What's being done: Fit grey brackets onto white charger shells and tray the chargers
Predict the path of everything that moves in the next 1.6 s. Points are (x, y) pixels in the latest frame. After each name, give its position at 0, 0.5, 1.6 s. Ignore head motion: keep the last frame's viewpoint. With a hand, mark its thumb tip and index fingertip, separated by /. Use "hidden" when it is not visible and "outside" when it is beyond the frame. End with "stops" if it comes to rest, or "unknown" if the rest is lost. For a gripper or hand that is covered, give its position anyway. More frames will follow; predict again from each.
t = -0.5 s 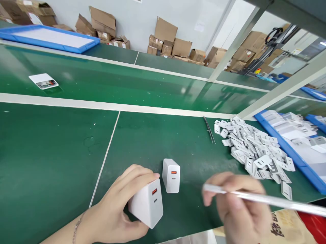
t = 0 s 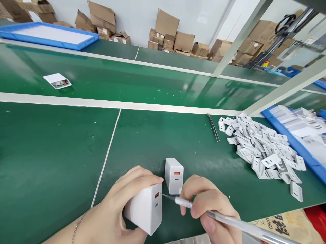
left hand: (136, 215)/(162, 182) (134, 217)/(160, 183) (137, 214)/(163, 188)
right hand: (205, 213)/(194, 217) (195, 213)/(187, 219) (195, 210)/(190, 221)

